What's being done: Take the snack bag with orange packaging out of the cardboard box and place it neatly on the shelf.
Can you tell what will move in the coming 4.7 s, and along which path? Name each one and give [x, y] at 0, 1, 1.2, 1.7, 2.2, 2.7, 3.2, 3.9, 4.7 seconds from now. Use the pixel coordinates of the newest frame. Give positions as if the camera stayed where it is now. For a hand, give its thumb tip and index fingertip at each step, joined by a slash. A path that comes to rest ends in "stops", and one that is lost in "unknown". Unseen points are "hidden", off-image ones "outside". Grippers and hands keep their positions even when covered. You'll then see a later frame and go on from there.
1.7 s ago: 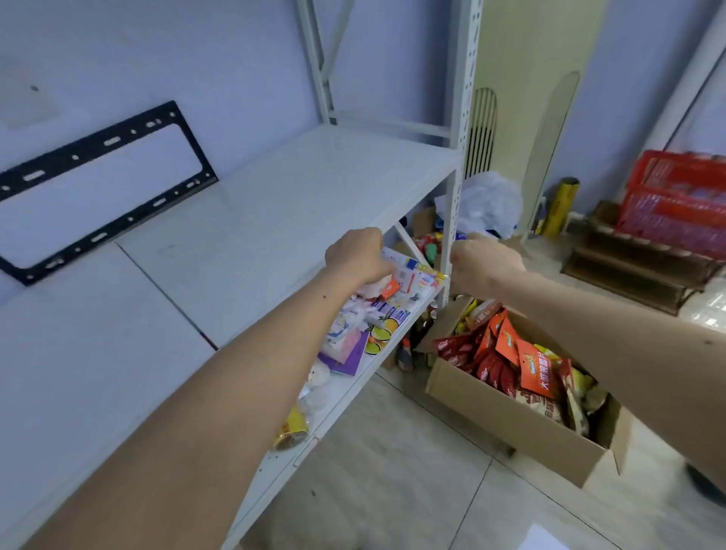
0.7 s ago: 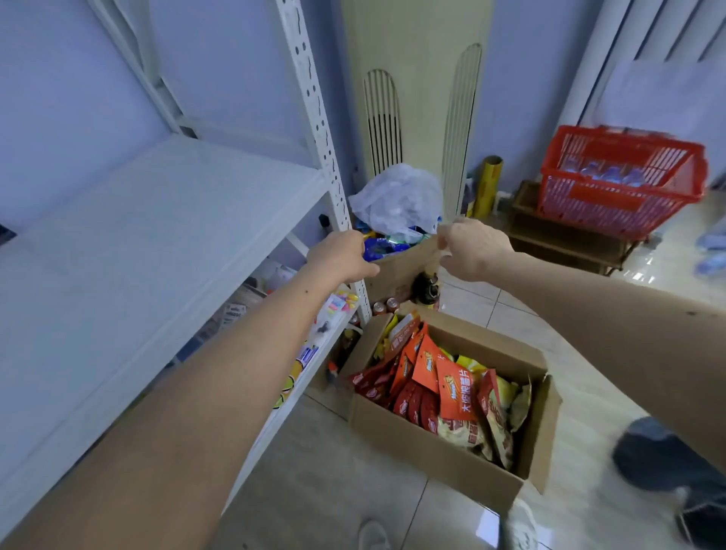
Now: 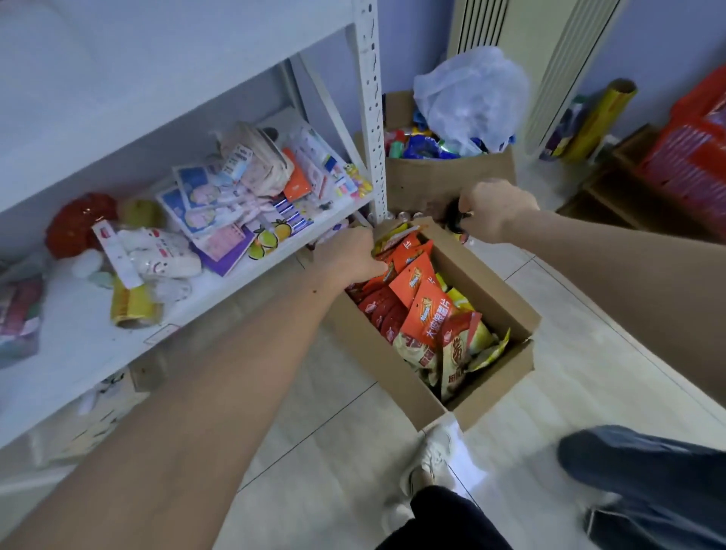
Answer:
orange wavy chip bag: [429, 318] [429, 318] [429, 318] [432, 318] [452, 294] [455, 293] [435, 279] [248, 257] outside
orange wavy chip bag: [413, 281] [413, 281] [413, 281] [413, 281] [408, 295] [410, 294] [395, 297] [146, 304] outside
left hand: [386, 264]/[368, 251] [441, 354]/[430, 350] [443, 354]/[427, 348] [431, 339]/[414, 334] [427, 313]/[410, 313] [420, 304]/[411, 307] [400, 300]/[393, 298] [105, 335]/[116, 316] outside
right hand: [469, 217]/[470, 219] [489, 316]/[490, 310] [477, 316]/[479, 307] [439, 305]/[441, 285] [459, 280]/[462, 267] [461, 276]/[466, 265] [447, 271]/[444, 253] [272, 240]/[268, 216] outside

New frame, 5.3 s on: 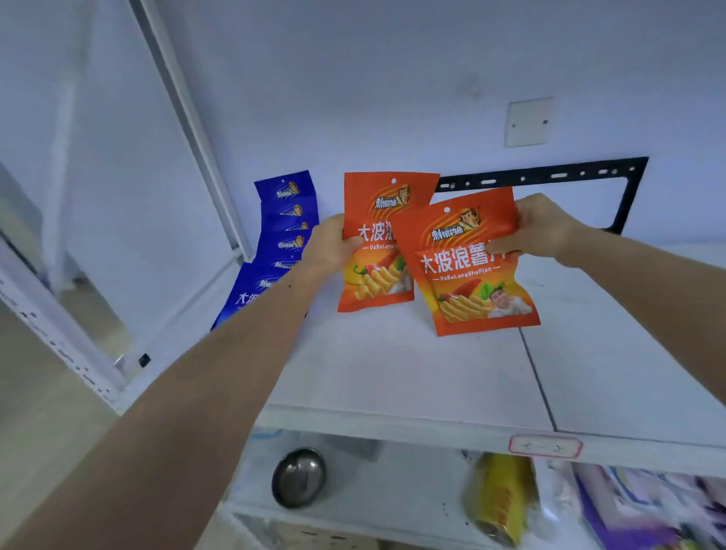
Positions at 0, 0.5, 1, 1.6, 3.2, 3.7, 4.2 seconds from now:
orange wavy chip bag: [467, 263] [434, 251] [430, 251] [428, 252] [393, 246] [391, 243] [393, 240]
orange wavy chip bag: [380, 240] [360, 212] [384, 197] [377, 196] [385, 179] stops
left hand: [365, 236]/[357, 223] [347, 205]/[343, 197] [370, 201]/[368, 194] [368, 210]/[356, 204] [368, 261]/[361, 244] [378, 253]/[369, 232] [388, 255]/[387, 238]
right hand: [486, 252]/[487, 235] [431, 232]/[435, 219] [428, 224]/[429, 213] [425, 222]/[430, 212] [408, 217]/[423, 206] [424, 229]/[433, 219] [463, 250]/[467, 243]

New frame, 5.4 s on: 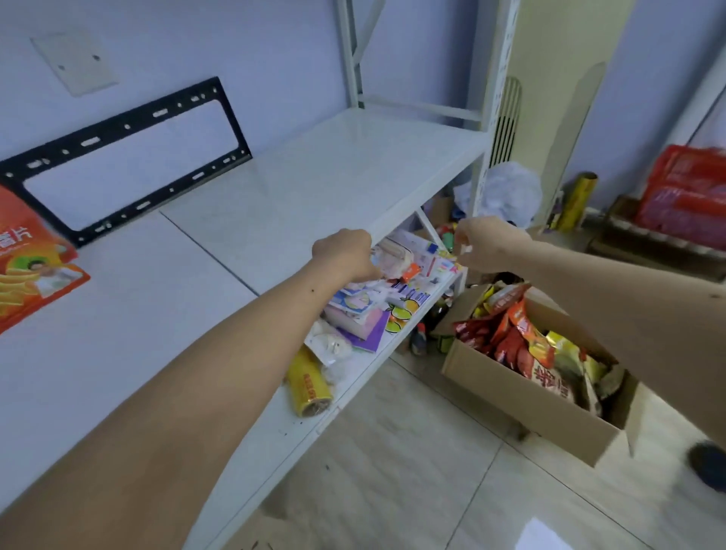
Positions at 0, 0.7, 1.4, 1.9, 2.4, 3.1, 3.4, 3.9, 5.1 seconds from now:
orange wavy chip bag: [531, 335] [531, 335] [531, 335] [531, 335] [531, 335] [531, 331] [533, 334] [558, 323] [622, 204]
orange wavy chip bag: hidden hidden [505, 325] [505, 325] [505, 325] [506, 324] [509, 324] [524, 313] [578, 160]
left hand: [380, 272]/[363, 263] [528, 262]/[500, 254] [556, 253]/[545, 251] [551, 320]/[537, 324] [524, 340]/[501, 330] [512, 334]/[497, 330] [509, 340]/[502, 337] [515, 323]/[504, 319] [578, 225]/[561, 194]
right hand: [462, 255]/[461, 245] [599, 238]/[598, 238] [604, 233]/[605, 236] unknown

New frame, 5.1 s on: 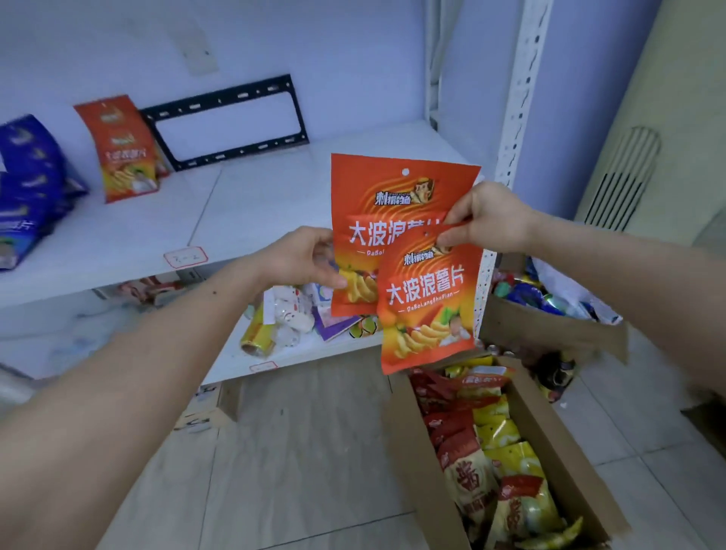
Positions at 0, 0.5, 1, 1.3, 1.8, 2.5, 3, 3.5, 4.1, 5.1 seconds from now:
orange wavy chip bag: [429, 298] [327, 276] [242, 234] [201, 200] [158, 162] [150, 183] [161, 190] [154, 197] [152, 208] [145, 209]
orange wavy chip bag: [383, 230] [247, 218] [129, 213] [91, 177] [78, 147] [99, 171] [119, 172] [91, 175] [100, 149] [100, 149]
left hand: [342, 289]/[356, 256] [235, 272]/[242, 263] [112, 256]/[120, 241] [74, 212]/[79, 203] [63, 172]/[65, 164] [82, 183]/[88, 180] [106, 178]/[106, 173] [85, 188]/[95, 184] [104, 194]/[107, 189] [100, 187]/[100, 184]
right hand: [437, 243]/[436, 237] [321, 206]/[328, 203] [227, 179]/[221, 165] [185, 167]/[175, 145] [141, 130]/[137, 124] [123, 149]/[124, 145] [128, 154]/[132, 150] [118, 160]/[123, 153] [124, 171]/[149, 157] [138, 179]/[142, 184]

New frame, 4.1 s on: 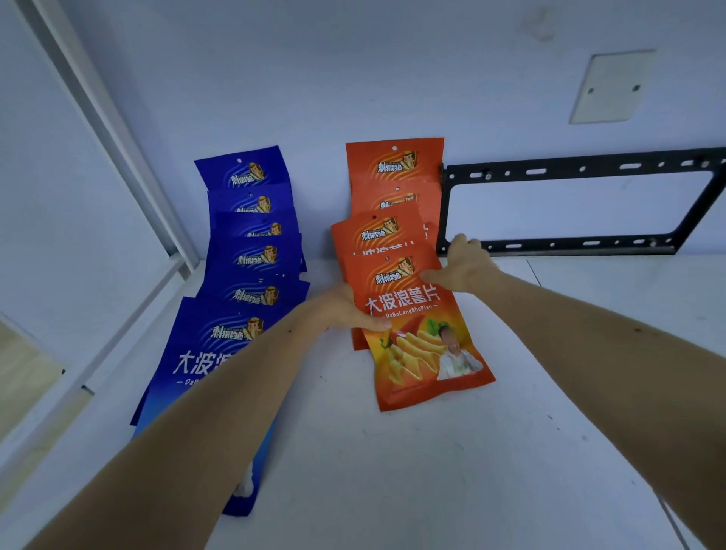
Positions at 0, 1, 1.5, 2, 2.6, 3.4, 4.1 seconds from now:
left hand: [394, 323]/[372, 294] [391, 310]/[365, 284] [379, 277]/[356, 246] [476, 276]/[449, 252] [644, 412]/[611, 352] outside outside
right hand: [418, 274]/[452, 250] [439, 294]/[445, 305] [466, 268]/[481, 277] [589, 297]/[587, 300] outside unknown

